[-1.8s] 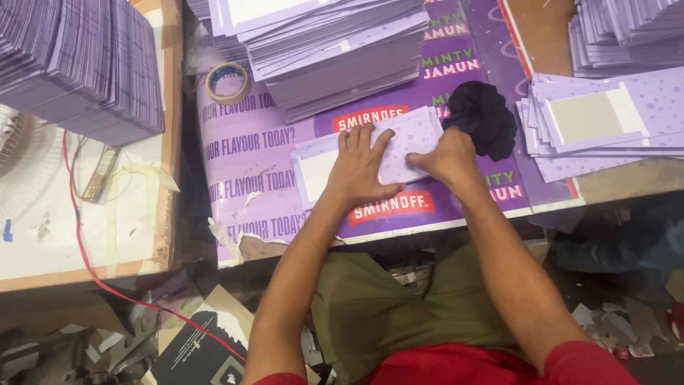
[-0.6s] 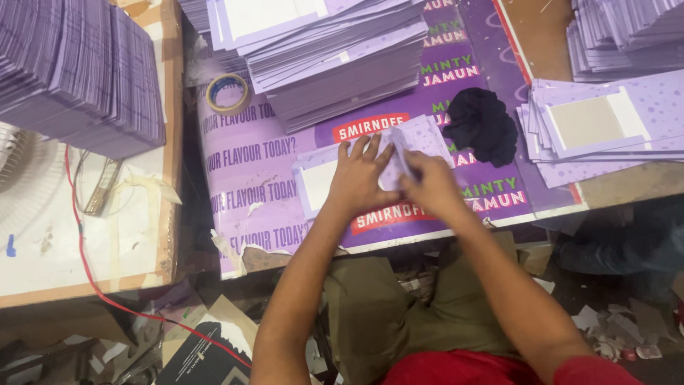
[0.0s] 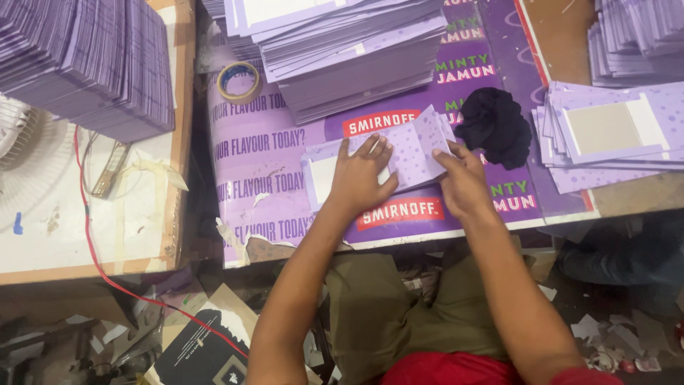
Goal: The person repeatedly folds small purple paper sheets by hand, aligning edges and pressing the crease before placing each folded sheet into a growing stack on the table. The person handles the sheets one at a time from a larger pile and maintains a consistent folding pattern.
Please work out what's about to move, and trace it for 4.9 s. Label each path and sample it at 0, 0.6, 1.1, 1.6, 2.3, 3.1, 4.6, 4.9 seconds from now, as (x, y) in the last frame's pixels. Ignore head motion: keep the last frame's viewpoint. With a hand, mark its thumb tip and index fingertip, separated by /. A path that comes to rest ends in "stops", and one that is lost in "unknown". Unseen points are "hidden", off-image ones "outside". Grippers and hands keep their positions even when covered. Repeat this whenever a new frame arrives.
left hand: (393, 177)/(388, 147) (388, 180)/(374, 138) (391, 162)/(377, 139) (382, 142)/(376, 143) (394, 197)/(377, 138) (388, 199)/(385, 147) (356, 155)/(351, 138) (344, 141)/(341, 129)
right hand: (439, 151)/(437, 140) (430, 164)/(438, 149) (429, 169)/(435, 158) (430, 171)/(436, 160) (429, 167)/(436, 157) (427, 168)/(435, 158) (406, 179)/(408, 161) (407, 176)/(400, 185)

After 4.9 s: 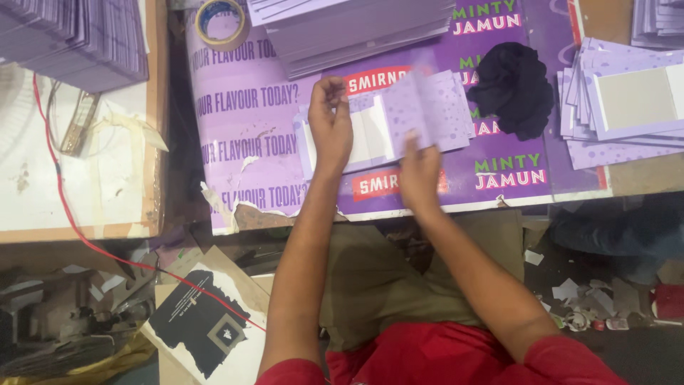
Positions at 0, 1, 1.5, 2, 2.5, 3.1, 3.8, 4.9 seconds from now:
purple dotted paper sheet: (376, 126) (387, 122) (385, 129) (398, 106) outside outside hidden hidden
left hand: (342, 96)/(340, 81) (375, 170)/(389, 144) (383, 172)/(379, 137) (382, 148)/(353, 95) outside outside (404, 167)/(392, 91) (409, 165)/(390, 100)
right hand: (410, 140)/(401, 149) (464, 116)/(493, 81) (455, 97)/(469, 71) (470, 105)/(478, 90) (438, 117)/(487, 69) (441, 115)/(466, 95) (437, 113)/(464, 96) (435, 142)/(458, 114)

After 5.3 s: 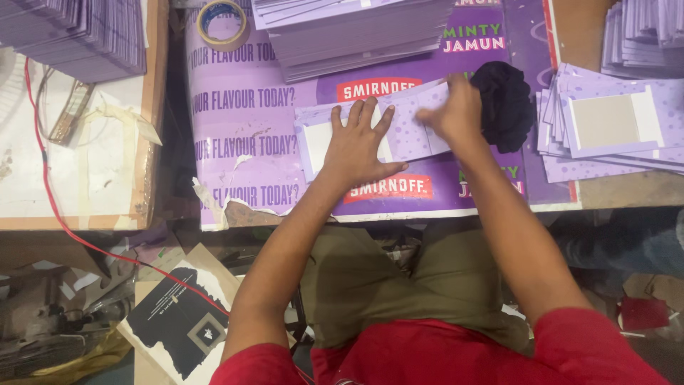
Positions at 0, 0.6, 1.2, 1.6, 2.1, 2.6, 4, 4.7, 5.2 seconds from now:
purple dotted paper sheet: (378, 132) (380, 132) (384, 123) (380, 124) (385, 124) (382, 127) (389, 120) (383, 115) (381, 112)
left hand: (404, 169)/(389, 109) (405, 165)/(392, 106) (404, 161)/(384, 104) (401, 160)/(381, 107) (392, 166)/(373, 100) (391, 164)/(374, 97) (365, 168)/(365, 84) (338, 132)/(325, 99) (336, 126)/(323, 98)
right hand: (419, 114)/(446, 84) (416, 96)/(435, 81) (439, 133)/(447, 118) (432, 122)/(438, 108) (409, 144)/(485, 107) (390, 126)/(400, 99) (398, 151)/(415, 140) (386, 108)/(409, 105) (380, 97)/(397, 91)

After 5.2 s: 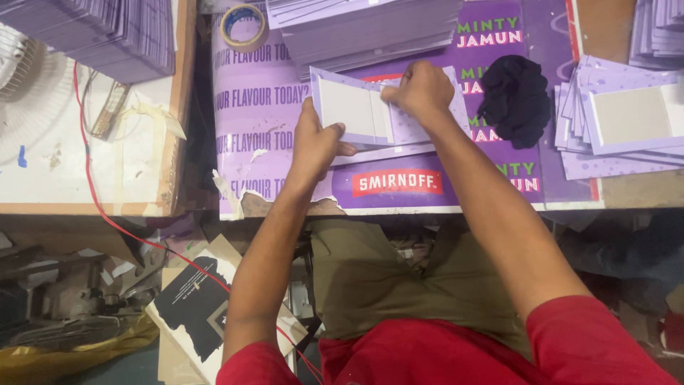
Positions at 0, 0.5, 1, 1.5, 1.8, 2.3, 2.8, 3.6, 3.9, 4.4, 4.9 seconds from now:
purple dotted paper sheet: (387, 113) (387, 116) (388, 117) (389, 114) (374, 103) hidden hidden hidden hidden hidden hidden
purple dotted paper sheet: hidden hidden hidden hidden (395, 156) (394, 116) (391, 117) (378, 117) (378, 115) stops
left hand: (339, 126)/(329, 99) (334, 129)/(325, 103) (335, 133)/(325, 103) (336, 132)/(323, 98) (309, 134)/(282, 97) outside (391, 155)/(385, 83) (393, 156)/(388, 91) stops
right hand: (388, 100)/(405, 94) (395, 155)/(398, 113) (396, 117)/(410, 102) (391, 79)/(408, 78) (478, 42)/(477, 43) (436, 103)/(467, 73) (430, 109)/(461, 86) (435, 88)/(453, 69) (432, 145)/(463, 105) (424, 88)/(451, 64) (431, 140)/(460, 106)

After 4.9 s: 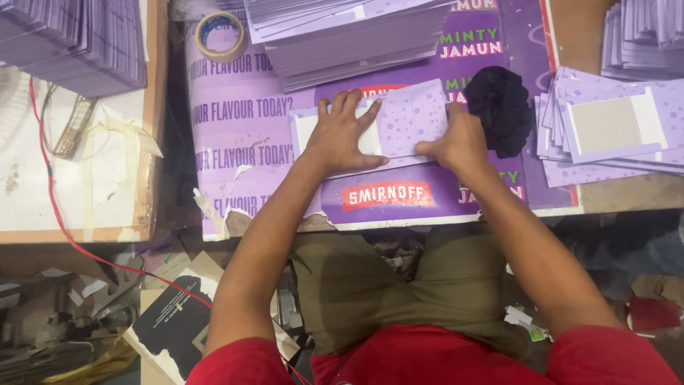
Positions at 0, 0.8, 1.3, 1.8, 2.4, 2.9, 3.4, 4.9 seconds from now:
purple dotted paper sheet: (374, 126) (377, 142) (378, 151) (366, 140) (355, 125) (356, 125) (364, 126) (373, 140)
left hand: (383, 163)/(374, 99) (386, 159)/(377, 97) (389, 160)/(380, 98) (390, 159)/(377, 106) (373, 141)/(365, 106) (377, 155)/(366, 103) (381, 132)/(364, 94) (436, 128)/(427, 95)
right hand: (418, 147)/(444, 112) (416, 104)/(451, 81) (420, 140)/(422, 115) (430, 122)/(437, 108) (391, 135)/(395, 116) (393, 128)/(402, 119) (420, 127)/(418, 117) (435, 119)/(426, 116)

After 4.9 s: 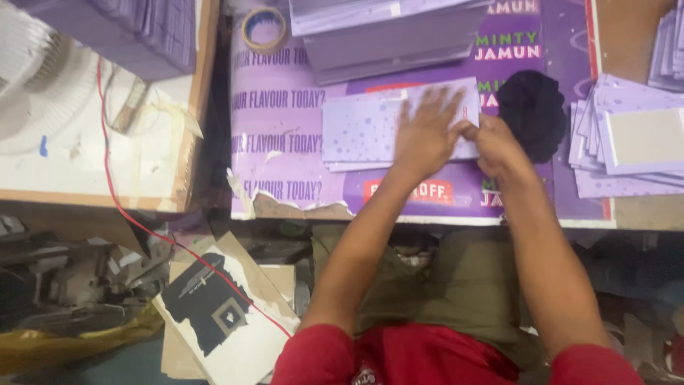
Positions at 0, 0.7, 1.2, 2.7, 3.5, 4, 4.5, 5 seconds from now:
purple dotted paper sheet: (400, 123) (417, 129) hidden hidden hidden outside stops
purple dotted paper sheet: (374, 166) (374, 166) (400, 107) (398, 125) (400, 111) (403, 118) (402, 120) (394, 131)
left hand: (465, 120)/(459, 87) (379, 133)/(373, 98) unknown
right hand: (465, 114)/(456, 111) (478, 123)/(475, 110) (437, 115)/(482, 82) (423, 132)/(428, 114) (394, 137)/(400, 115) (459, 123)/(488, 91) (457, 89)/(479, 74) (460, 121)/(470, 107)

